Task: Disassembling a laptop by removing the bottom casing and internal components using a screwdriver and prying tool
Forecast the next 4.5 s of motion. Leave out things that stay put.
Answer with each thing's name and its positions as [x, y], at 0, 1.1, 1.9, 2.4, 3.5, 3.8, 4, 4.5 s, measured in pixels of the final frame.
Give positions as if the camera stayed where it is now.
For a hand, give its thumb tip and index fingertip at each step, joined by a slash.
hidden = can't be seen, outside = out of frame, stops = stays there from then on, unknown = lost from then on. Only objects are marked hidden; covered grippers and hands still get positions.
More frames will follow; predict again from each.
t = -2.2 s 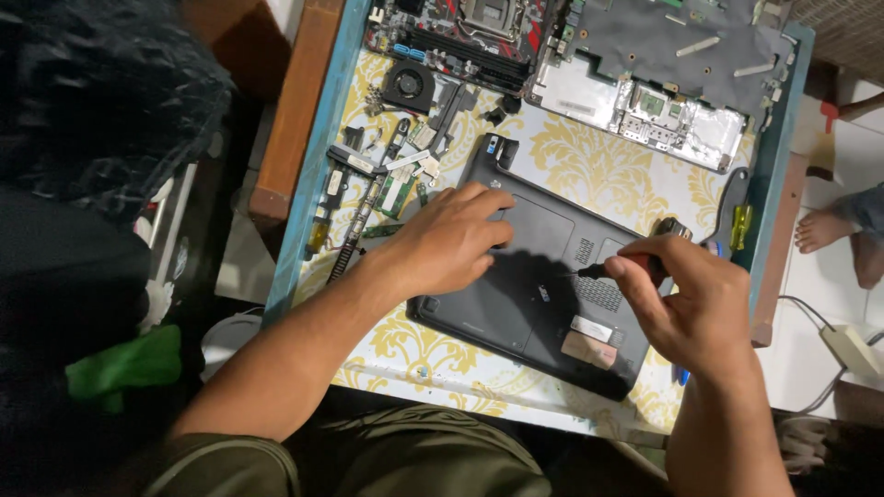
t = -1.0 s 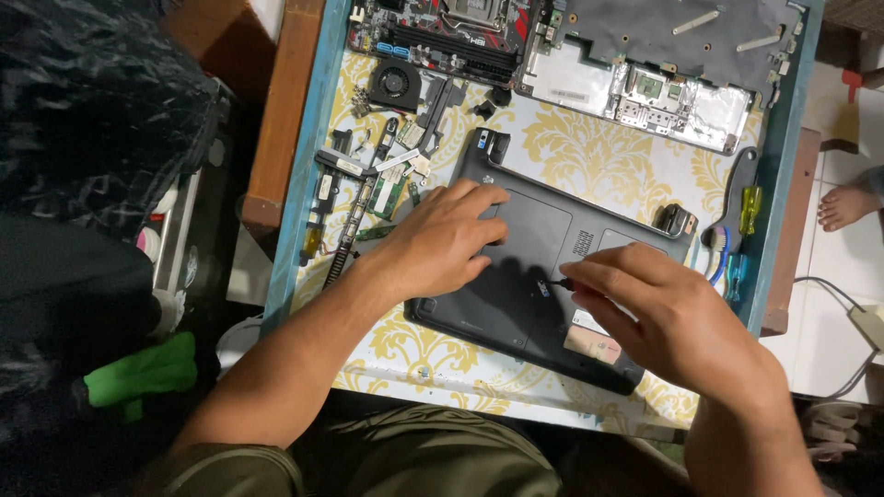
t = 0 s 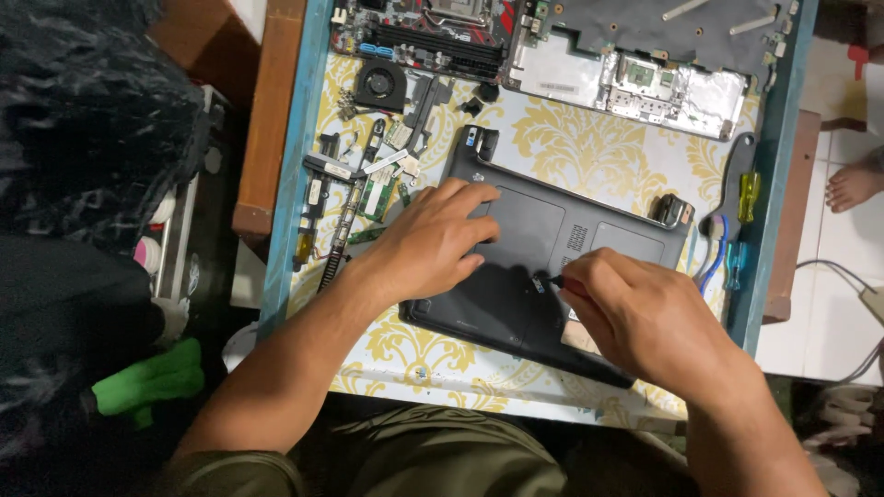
black laptop bottom casing: [539, 265] [539, 265] [539, 265] [539, 265] [546, 263] [557, 258] [597, 231] [704, 205]
red and black screwdriver: [572, 286] [621, 303] [627, 301] [684, 290] [695, 292] [695, 284] [725, 288] [814, 299]
left hand: [477, 262]/[485, 242] [568, 72]/[608, 27] [581, 174]/[594, 155] [471, 233]/[451, 201] [470, 205]/[470, 186] [507, 222]/[521, 142] [549, 199]/[585, 109] [529, 213]/[550, 152]
right hand: [567, 292]/[577, 283] [621, 318]/[634, 307] [625, 308]/[627, 283] [676, 303]/[691, 287] [681, 298]/[684, 274] [681, 295]/[685, 275] [743, 290]/[734, 272] [860, 283]/[779, 254]

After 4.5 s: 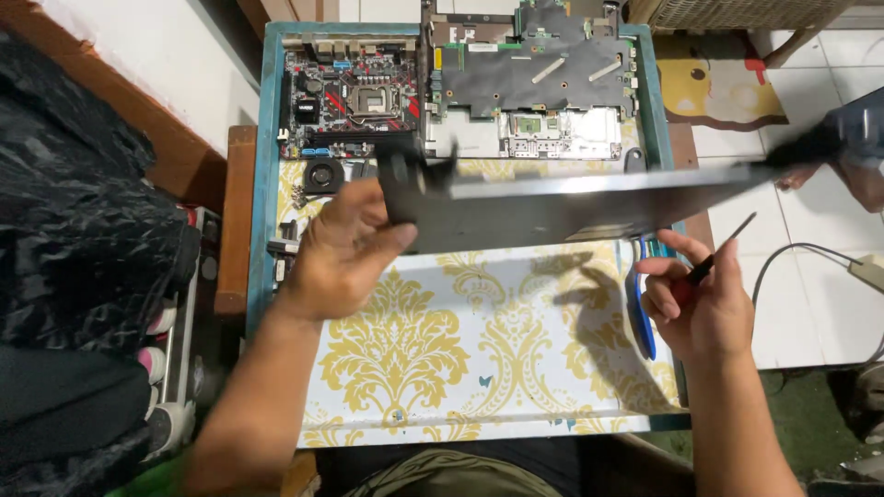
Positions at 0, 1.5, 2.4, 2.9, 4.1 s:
black laptop bottom casing: [566, 207] [519, 167] [490, 210] [490, 265] [499, 279]
red and black screwdriver: [704, 266] [625, 299] [704, 275] [691, 274] [685, 276]
left hand: [411, 238]/[406, 190] [464, 227]/[438, 203] [437, 175]/[452, 122] [480, 215]/[507, 188] [509, 218]/[524, 198]
right hand: [731, 243]/[666, 236] [578, 307]/[605, 282] [669, 273]/[666, 279] [675, 260]/[683, 273] [668, 262]/[676, 271]

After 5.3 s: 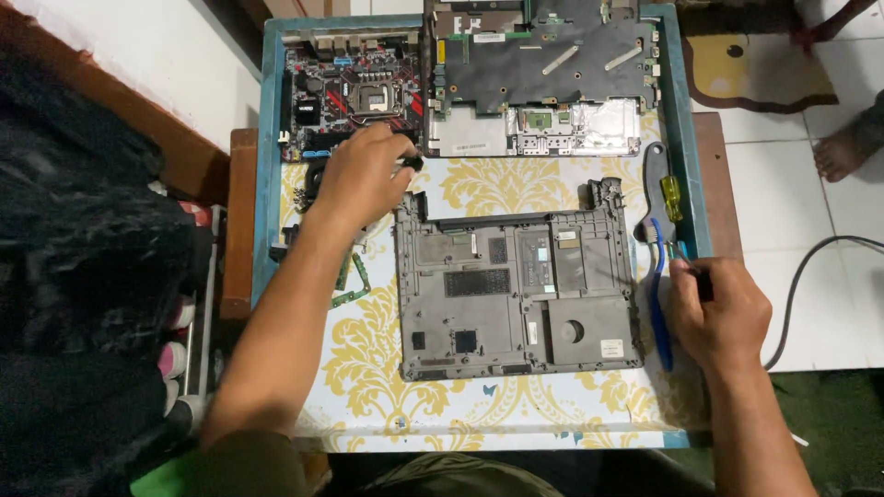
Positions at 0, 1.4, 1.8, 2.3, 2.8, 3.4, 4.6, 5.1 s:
red and black screwdriver: [699, 279] [704, 276] [707, 277] [707, 277] [705, 276] [706, 275] [663, 256] [646, 264]
laptop motherboard with black film: [544, 66] [544, 66] [592, 50] [577, 46] [599, 51] [605, 51] hidden hidden
left hand: [408, 173]/[410, 153] [455, 96]/[430, 67] [457, 99]/[433, 69] [451, 90]/[423, 47] [466, 48]/[461, 36] [467, 42]/[462, 19] [264, 112]/[259, 71] [315, 165]/[311, 131]
right hand: [683, 268]/[693, 275] [687, 264]/[695, 272] [688, 265]/[697, 273] [687, 264]/[696, 271] [687, 263]/[696, 270] [687, 262]/[696, 271] [650, 260]/[667, 242] [639, 266]/[655, 255]

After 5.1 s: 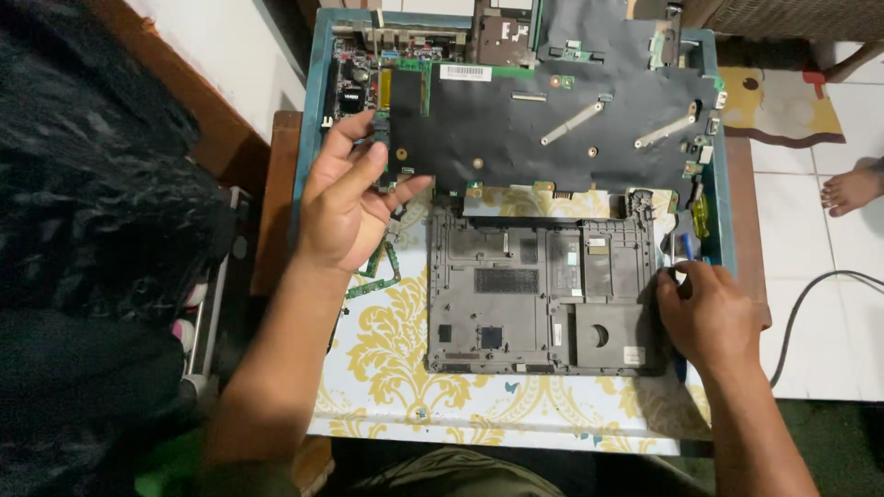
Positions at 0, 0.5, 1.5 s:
laptop motherboard with black film: [550, 124] [564, 162] [568, 251]
left hand: [379, 152]/[377, 119] [396, 177]/[395, 146] [401, 184]/[414, 164]
right hand: [665, 280]/[681, 271] [715, 244]/[707, 232] [693, 314]/[699, 253]

